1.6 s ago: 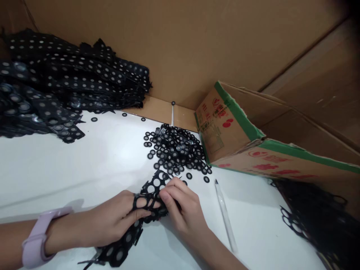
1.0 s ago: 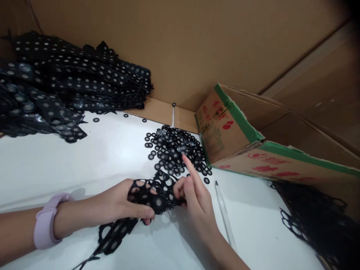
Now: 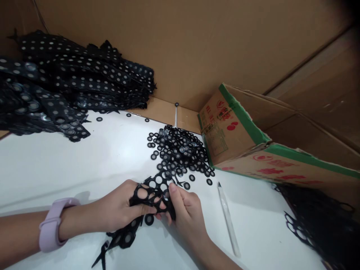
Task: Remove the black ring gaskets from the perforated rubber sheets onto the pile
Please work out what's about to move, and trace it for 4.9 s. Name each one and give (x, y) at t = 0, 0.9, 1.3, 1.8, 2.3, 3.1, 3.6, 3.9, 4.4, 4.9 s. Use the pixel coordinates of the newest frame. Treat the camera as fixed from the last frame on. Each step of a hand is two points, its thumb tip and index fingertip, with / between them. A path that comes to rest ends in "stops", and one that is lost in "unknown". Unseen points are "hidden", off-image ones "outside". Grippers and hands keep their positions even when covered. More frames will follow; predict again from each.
black perforated rubber sheet: (146, 201) (149, 210) (136, 199) (141, 188) (153, 192) (140, 194) (145, 196) (149, 205) (146, 198) (139, 200)
left hand: (163, 208)/(173, 224) (160, 210)/(156, 209) (151, 184)/(146, 194) (152, 199)/(145, 206) (153, 206)/(152, 209) (152, 196)/(148, 215) (154, 201)/(156, 221) (158, 211)/(159, 221) (153, 210)/(159, 197) (152, 206)/(151, 203)
right hand: (170, 182)/(170, 216) (191, 171)/(176, 160) (148, 190)/(146, 181) (156, 185)/(147, 182) (188, 159)/(182, 178) (153, 194)/(150, 183) (170, 175)/(157, 191) (201, 156)/(187, 167) (191, 181)/(179, 169) (160, 198)/(149, 190)

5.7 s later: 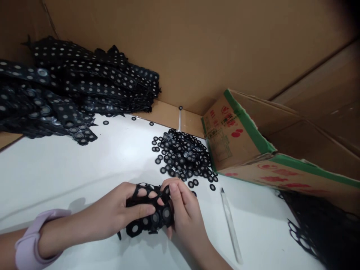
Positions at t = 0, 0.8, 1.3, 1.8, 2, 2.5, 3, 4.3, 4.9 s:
black perforated rubber sheet: (151, 208) (150, 201) (147, 195) (151, 202) (155, 205) (152, 203) (154, 208) (150, 200) (149, 203)
left hand: (159, 206)/(161, 214) (162, 209)/(158, 212) (154, 207)/(152, 219) (161, 215)/(167, 224) (162, 223)/(171, 232) (161, 213)/(165, 206) (156, 213)/(152, 228) (160, 206)/(156, 200) (157, 215)/(148, 203)
right hand: (174, 182)/(163, 197) (157, 207)/(161, 199) (165, 199)/(155, 200) (176, 184)/(163, 198) (190, 178)/(177, 187) (163, 201)/(158, 187) (172, 199)/(157, 199) (158, 201)/(161, 193) (167, 194)/(159, 199)

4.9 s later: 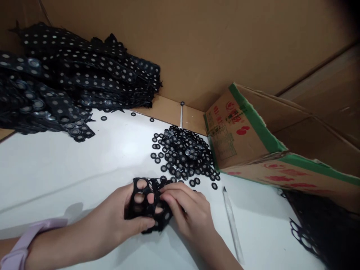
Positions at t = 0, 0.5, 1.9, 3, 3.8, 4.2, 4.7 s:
black perforated rubber sheet: (148, 204) (145, 195) (158, 212) (151, 197) (157, 206) (152, 202) (143, 199)
left hand: (157, 217)/(148, 203) (154, 208)/(145, 200) (161, 235)/(165, 202) (155, 209)/(157, 218) (157, 206)/(154, 195) (158, 194)/(154, 192) (152, 207)/(143, 197)
right hand: (168, 195)/(159, 200) (156, 207)/(154, 198) (192, 168)/(182, 155) (170, 201)/(158, 200) (184, 186)/(168, 188) (158, 207)/(159, 188) (159, 199)/(151, 192)

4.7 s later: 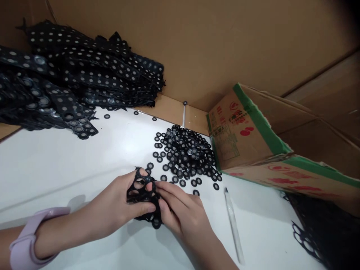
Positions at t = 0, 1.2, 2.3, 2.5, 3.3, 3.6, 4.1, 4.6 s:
black perforated rubber sheet: (145, 197) (153, 203) (148, 202) (148, 213) (156, 200) (155, 182) (151, 183) (154, 180)
left hand: (155, 205)/(145, 195) (158, 195)/(152, 187) (158, 216)/(153, 204) (154, 229)/(149, 214) (161, 197)/(155, 190) (159, 193)/(150, 185) (159, 197)/(150, 186) (157, 196)/(147, 188)
right hand: (161, 197)/(153, 190) (163, 196)/(162, 190) (158, 218)/(157, 233) (158, 235)/(151, 243) (166, 197)/(162, 191) (159, 195)/(164, 194) (162, 200)/(163, 191) (147, 223)/(167, 212)

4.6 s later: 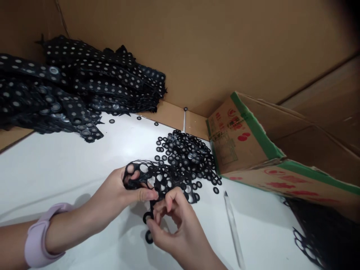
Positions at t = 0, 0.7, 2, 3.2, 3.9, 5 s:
left hand: (159, 197)/(150, 189) (160, 187)/(152, 181) (159, 192)/(159, 203) (152, 196)/(156, 213) (156, 199)/(132, 212) (152, 202)/(152, 206)
right hand: (150, 223)/(168, 212) (191, 191)/(186, 186) (165, 198)/(164, 190) (163, 196)/(151, 195) (160, 194)/(153, 191) (160, 192)/(157, 184)

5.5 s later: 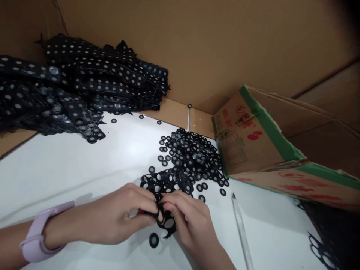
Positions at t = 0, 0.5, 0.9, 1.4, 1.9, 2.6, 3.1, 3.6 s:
black perforated rubber sheet: (164, 194) (168, 194) (161, 184) (160, 189) (165, 202) (178, 175) outside outside
black ring gasket: (154, 240) (154, 240) (154, 240) (154, 240) (154, 240) (154, 240) (154, 240) (163, 217)
left hand: (157, 214)/(160, 233) (156, 207)/(161, 214) (158, 200)/(151, 212) (152, 201)/(141, 220) (151, 203)/(140, 220) (160, 106)/(173, 127) unknown
right hand: (170, 200)/(159, 207) (212, 173)/(203, 163) (164, 206)/(149, 195) (161, 199)/(154, 196) (208, 177)/(199, 180) (171, 181)/(172, 152) unknown

